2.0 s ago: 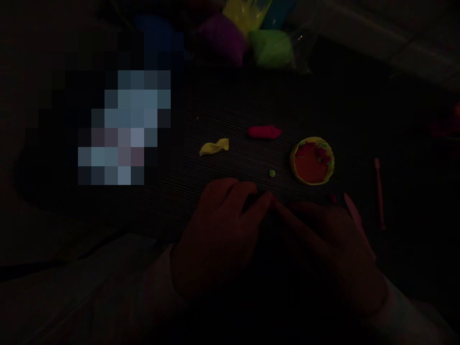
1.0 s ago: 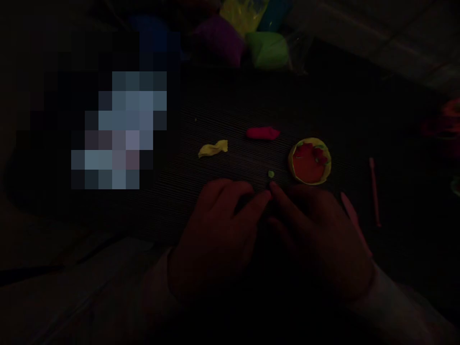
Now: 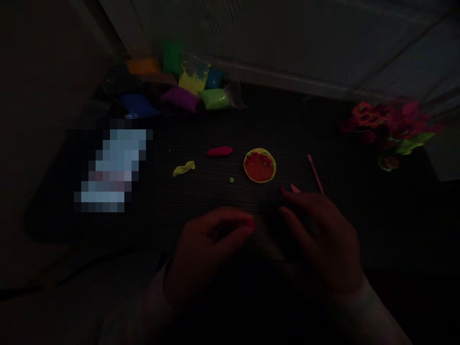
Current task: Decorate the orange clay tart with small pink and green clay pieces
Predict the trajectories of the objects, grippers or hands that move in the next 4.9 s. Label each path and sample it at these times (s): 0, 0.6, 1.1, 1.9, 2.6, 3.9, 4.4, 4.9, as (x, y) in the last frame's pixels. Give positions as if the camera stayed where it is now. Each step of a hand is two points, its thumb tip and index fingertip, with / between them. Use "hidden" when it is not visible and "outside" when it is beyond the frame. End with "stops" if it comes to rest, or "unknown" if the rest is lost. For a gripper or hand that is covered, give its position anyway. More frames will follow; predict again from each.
small pink clay piece: (249, 223) (260, 220) (268, 231) (262, 221) (261, 218) (262, 221) (259, 218) (257, 217)
small pink clay piece: (282, 192) (285, 199) (277, 231) (271, 224) (268, 221) (268, 223) (266, 220) (265, 220)
left hand: (250, 228)/(253, 219) (262, 227)/(262, 217) (270, 240)/(272, 232) (263, 225)/(260, 217) (261, 225)/(262, 216) (263, 228)/(254, 214) (262, 225)/(251, 208) (261, 226)/(249, 207)
right hand: (282, 212)/(279, 196) (283, 208)/(282, 203) (274, 237)/(276, 232) (269, 234)/(269, 227) (267, 233)/(265, 225) stops

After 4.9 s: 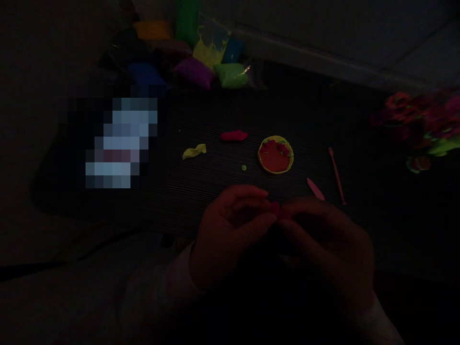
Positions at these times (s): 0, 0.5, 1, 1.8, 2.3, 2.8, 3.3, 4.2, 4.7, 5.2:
small pink clay piece: (275, 208) (286, 187) stops
small pink clay piece: (282, 212) (290, 190) stops
small green clay piece: (244, 168) (244, 168) hidden hidden hidden (274, 234) (259, 216) (238, 192) (235, 184) (232, 177)
left hand: (276, 218)/(265, 196) (250, 192)/(253, 181) (250, 175)/(251, 176) (288, 234)/(291, 242) (282, 246)/(282, 243) (283, 242)/(269, 237) (283, 234)/(293, 249) (243, 196)/(241, 192) (230, 180)/(234, 169) (233, 182)/(234, 169)
right hand: (279, 223)/(280, 217) (291, 199)/(292, 193) (320, 203)/(319, 189) (290, 254)/(288, 242) (279, 251)/(281, 241) (289, 250)/(287, 238) (286, 246)/(276, 235) (296, 233)/(291, 233) (273, 220)/(274, 219) (270, 236)/(267, 209)

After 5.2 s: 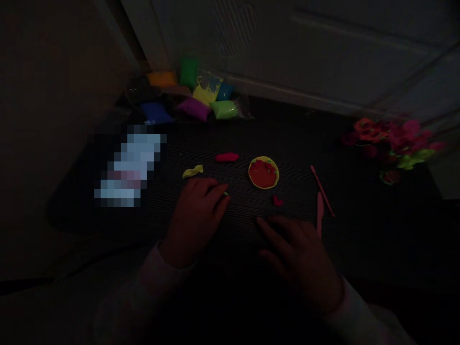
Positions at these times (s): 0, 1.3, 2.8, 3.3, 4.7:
small green clay piece: (226, 194) (226, 194) (226, 194) (226, 194) (260, 242)
left hand: (227, 198)/(228, 186) (228, 198)/(228, 187) (229, 198)/(227, 187) (228, 198)/(227, 186) (260, 244)/(256, 243)
right hand: (262, 248)/(259, 222) (276, 252)/(273, 223) (269, 249)/(263, 224) (268, 249)/(263, 223) (268, 252)/(270, 251)

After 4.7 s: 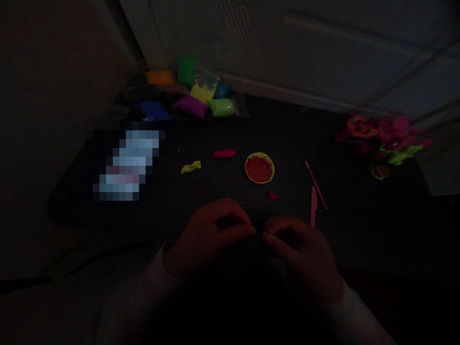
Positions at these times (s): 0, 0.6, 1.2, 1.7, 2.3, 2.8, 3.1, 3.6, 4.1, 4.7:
small green clay piece: (255, 232) hidden hidden hidden (262, 237) (256, 233) (254, 231) (250, 229) (248, 216) (262, 212)
left hand: (255, 234)/(252, 232) (238, 208)/(239, 213) (242, 213)/(246, 216) (241, 212)/(247, 216) (261, 236)/(265, 239) (233, 202)/(238, 206) (233, 203)/(237, 209) (237, 210)/(242, 212) (241, 216)/(248, 214) (259, 214)/(262, 214)
right hand: (263, 241)/(265, 240) (263, 224)/(256, 220) (268, 224)/(255, 217) (256, 224)/(255, 219) (259, 242)/(255, 233) (256, 235)/(250, 220) (252, 250)/(248, 224) (254, 252)/(248, 225) (257, 247)/(251, 219) (311, 221)/(316, 217)

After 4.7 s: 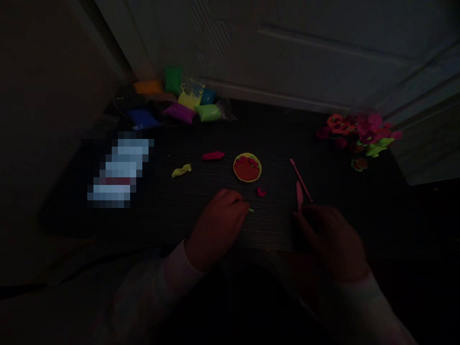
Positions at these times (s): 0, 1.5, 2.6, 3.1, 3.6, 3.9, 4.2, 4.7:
pink plastic clay knife: (300, 205) (250, 235) (295, 216) stops
left hand: (248, 211)/(251, 211) (242, 216)/(244, 215) (213, 194)/(215, 188) stops
right hand: (298, 214)/(303, 211) (260, 236)/(249, 219) (245, 217)/(247, 209) (244, 230)/(241, 212) (250, 236)/(249, 213) (249, 237)/(247, 212) (249, 239)/(244, 214) (248, 242)/(244, 214)

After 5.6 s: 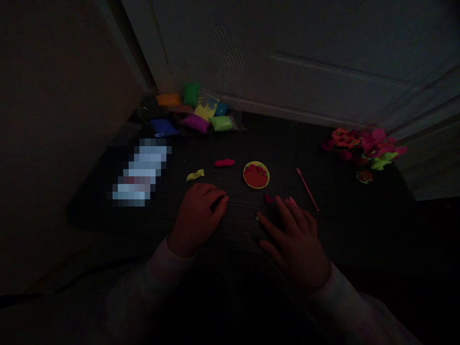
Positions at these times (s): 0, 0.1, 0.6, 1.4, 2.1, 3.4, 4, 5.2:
right hand: (257, 247)/(254, 221) (256, 249)/(252, 222) (255, 246)/(251, 219) (262, 245)/(259, 216) (255, 252)/(253, 221) (252, 248)/(249, 216) (252, 245)/(250, 214) (260, 236)/(257, 215)

